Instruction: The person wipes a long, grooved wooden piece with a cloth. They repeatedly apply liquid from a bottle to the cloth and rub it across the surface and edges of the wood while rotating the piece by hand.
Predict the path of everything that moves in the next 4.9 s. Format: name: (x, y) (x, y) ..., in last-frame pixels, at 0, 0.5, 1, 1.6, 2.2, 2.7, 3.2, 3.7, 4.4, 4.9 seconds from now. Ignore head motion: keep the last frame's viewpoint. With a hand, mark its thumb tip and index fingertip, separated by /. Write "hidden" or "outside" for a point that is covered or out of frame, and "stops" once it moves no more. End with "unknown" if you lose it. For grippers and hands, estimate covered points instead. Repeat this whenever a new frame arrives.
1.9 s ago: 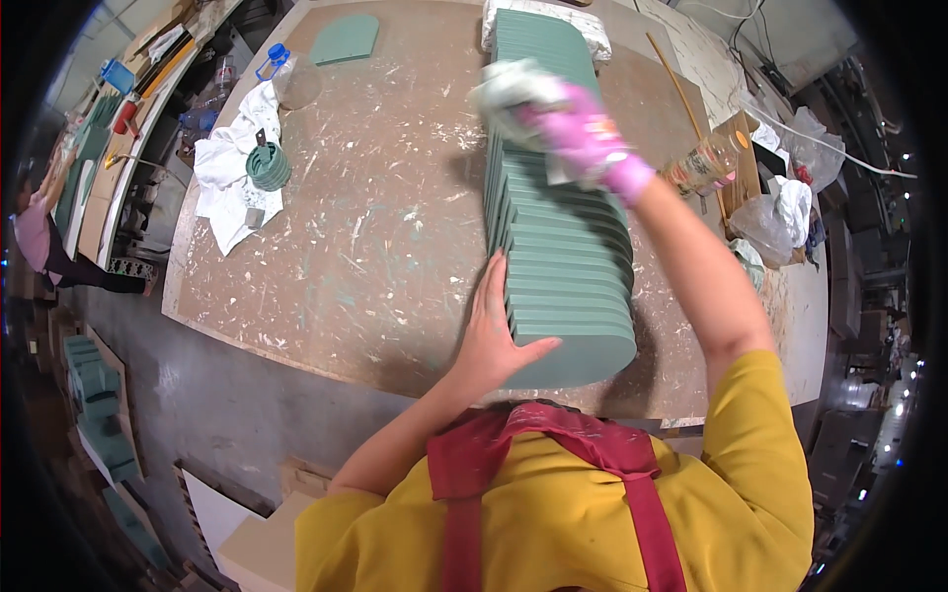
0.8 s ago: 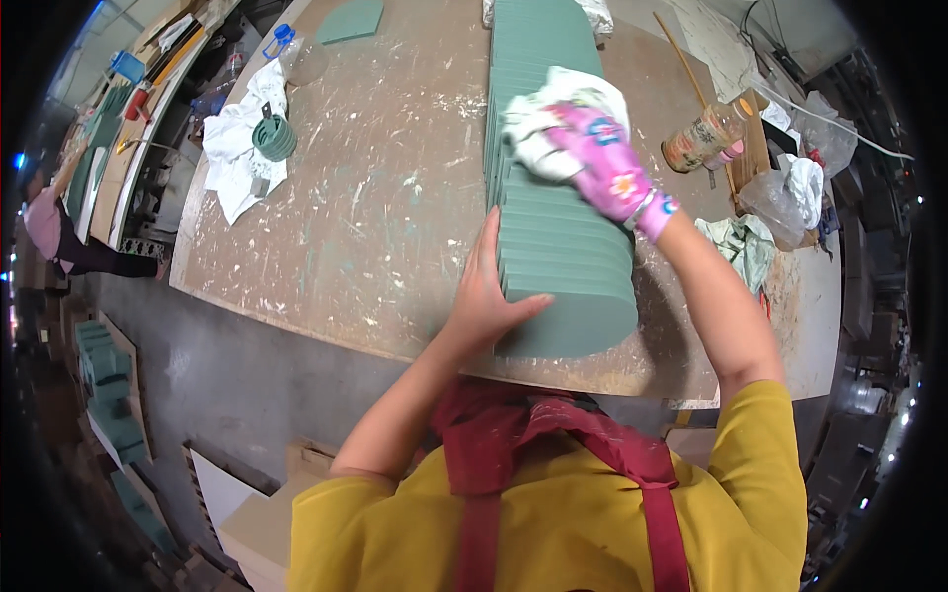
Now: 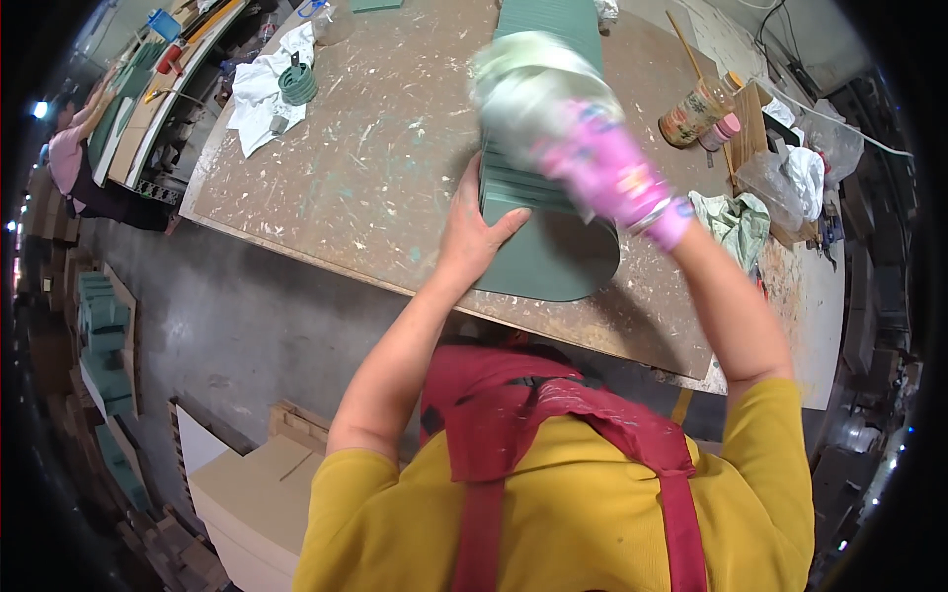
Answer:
stack of green wooden panels: (548, 141) (550, 123) (553, 124) (555, 106) (555, 142) (552, 152) (539, 109) (541, 116) (554, 110) (556, 112)
white green-stained cloth: (533, 92) (563, 154) (682, 188) (563, 315) (530, 328) (557, 332) (605, 103) (552, 30) outside outside
left hand: (527, 213)/(488, 163) (522, 214)/(488, 161) (516, 218)/(473, 156) outside (574, 3)/outside (568, 7)/(557, 1) outside/(531, 2) outside/(530, 3) outside/(527, 6) outside/(536, 10)
right hand: (558, 164)/(544, 136) (556, 205)/(546, 168) (683, 199)/(682, 189) (552, 315)/(551, 323) (542, 303)/(543, 311) (575, 314)/(571, 315) (604, 162)/(611, 132) (536, 55)/(533, 37) (541, 3)/outside (587, 15)/(594, 18)

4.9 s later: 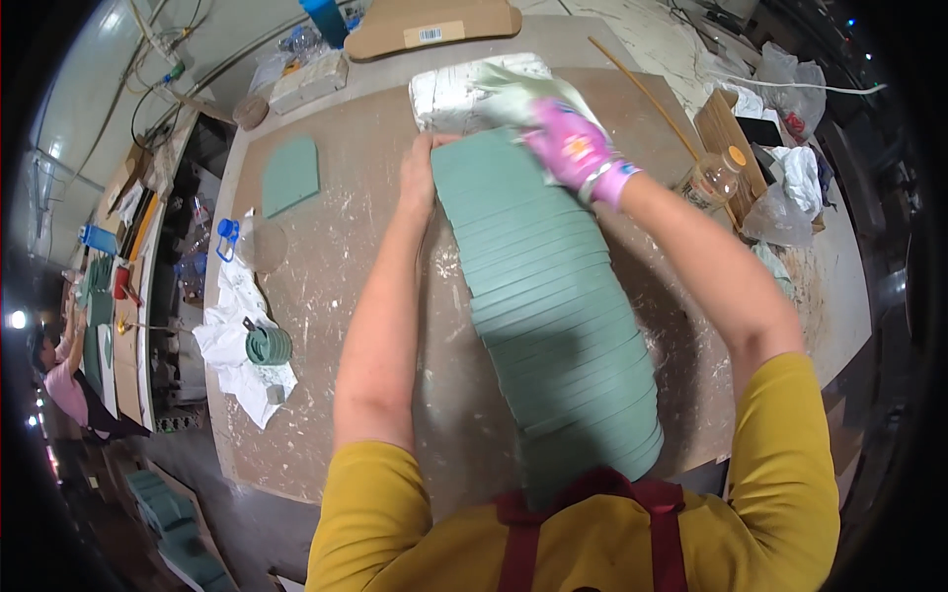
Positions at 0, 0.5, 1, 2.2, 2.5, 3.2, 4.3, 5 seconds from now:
stack of green wooden panels: (548, 296) (537, 310) stops
white green-stained cloth: (526, 98) (670, 278) (666, 308) (691, 325) (705, 299) (734, 337) (744, 225) (704, 307)
plastic bottle with orange cap: (711, 182) (711, 182) (711, 182) (711, 182) (711, 182) (711, 182) (683, 201) (696, 268)
left hand: (427, 131)/(459, 142) (480, 106)/(462, 124) (421, 94)/(397, 80) (672, 250)/(658, 218) (700, 249)/(686, 224) (757, 283)/(735, 276) (702, 227)/(718, 183) (690, 273)/(715, 247)
right hand: (526, 136)/(534, 129) (701, 266)/(680, 254) (701, 311)/(691, 293) (750, 326)/(729, 297) (769, 318)/(758, 290) (741, 328)/(718, 308) (755, 240)/(743, 219) (725, 298)/(706, 280)

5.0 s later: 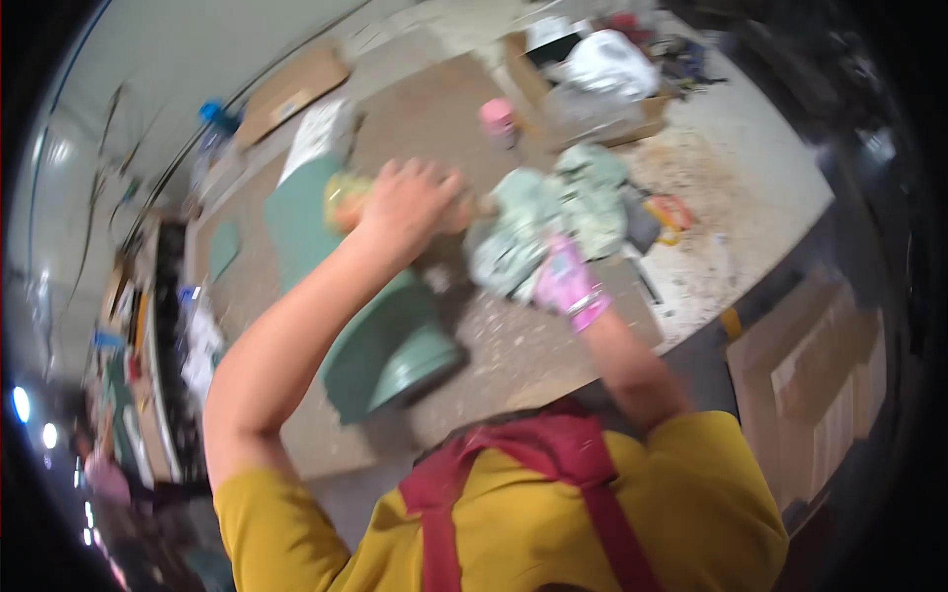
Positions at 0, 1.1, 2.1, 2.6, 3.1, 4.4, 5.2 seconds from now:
stack of green wooden panels: (363, 296) (363, 296) (363, 296) (363, 296) (363, 296) (362, 276) (363, 275)
white green-stained cloth: (514, 234) (492, 242) (521, 227) (558, 200) (463, 194) (300, 223) (279, 185)
plastic bottle with orange cap: (400, 207) (400, 211) (398, 207) (482, 150) (478, 141) stops
left hand: (429, 212)/(443, 181) (412, 228)/(433, 192) (418, 212)/(439, 183) (501, 168)/(479, 136) (276, 181)/(271, 169) (274, 208)/(281, 203) (263, 216)/(277, 202)
right hand: (533, 217)/(506, 210) (511, 230)/(479, 231) (556, 209)/(525, 202) (591, 197)/(557, 194) (485, 192)/(477, 178) (319, 207)/(307, 202) (291, 206)/(290, 194)

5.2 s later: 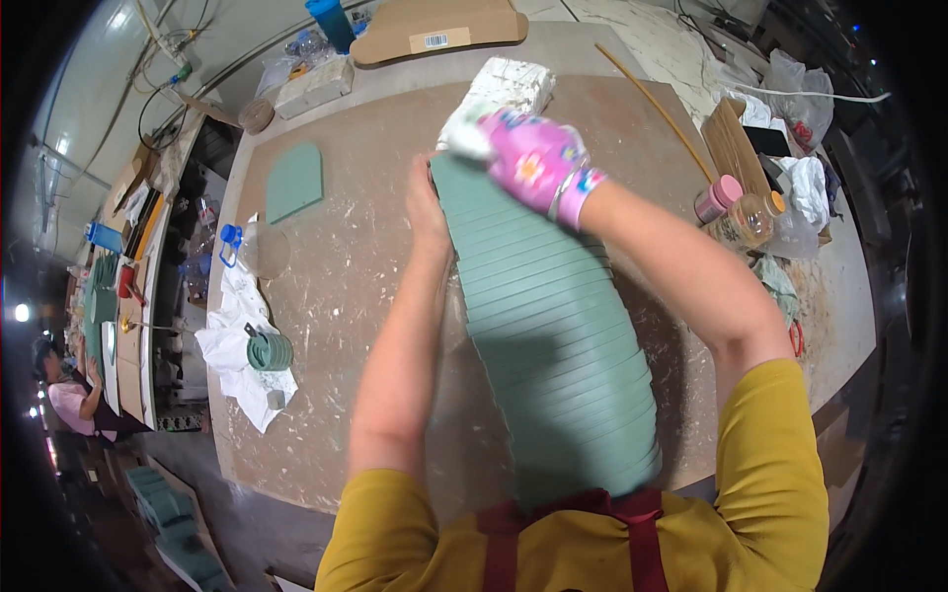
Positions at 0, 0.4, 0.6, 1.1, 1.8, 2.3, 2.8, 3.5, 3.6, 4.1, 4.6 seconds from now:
stack of green wooden panels: (551, 311) (541, 316) (542, 304) (530, 315) (542, 321) (544, 325) (547, 320) (562, 330) (554, 334) (563, 318) (552, 319)
white green-stained cloth: (474, 136) (449, 196) (541, 112) (457, 237) (471, 236) (486, 177) (536, 237) (510, 299) (505, 305) (597, 197) (577, 206)
left hand: (412, 165)/(439, 153) (401, 171)/(431, 160) (416, 162)/(449, 159) (423, 170)/(442, 166) (430, 162)/(443, 162) (442, 172)/(438, 156) (432, 173)/(429, 155) (479, 178)/(462, 137) (486, 187)/(471, 146) (479, 193)/(461, 146) (529, 335)/(493, 261)
right hand: (486, 176)/(481, 155) (470, 204)/(460, 180) (530, 148)/(532, 128) (490, 237)/(478, 217) (502, 240)/(488, 213) (504, 207)/(496, 188) (558, 264)/(549, 228) (514, 349)/(506, 324) (522, 330)/(511, 306) (598, 225)/(591, 206) (579, 236)/(578, 206)

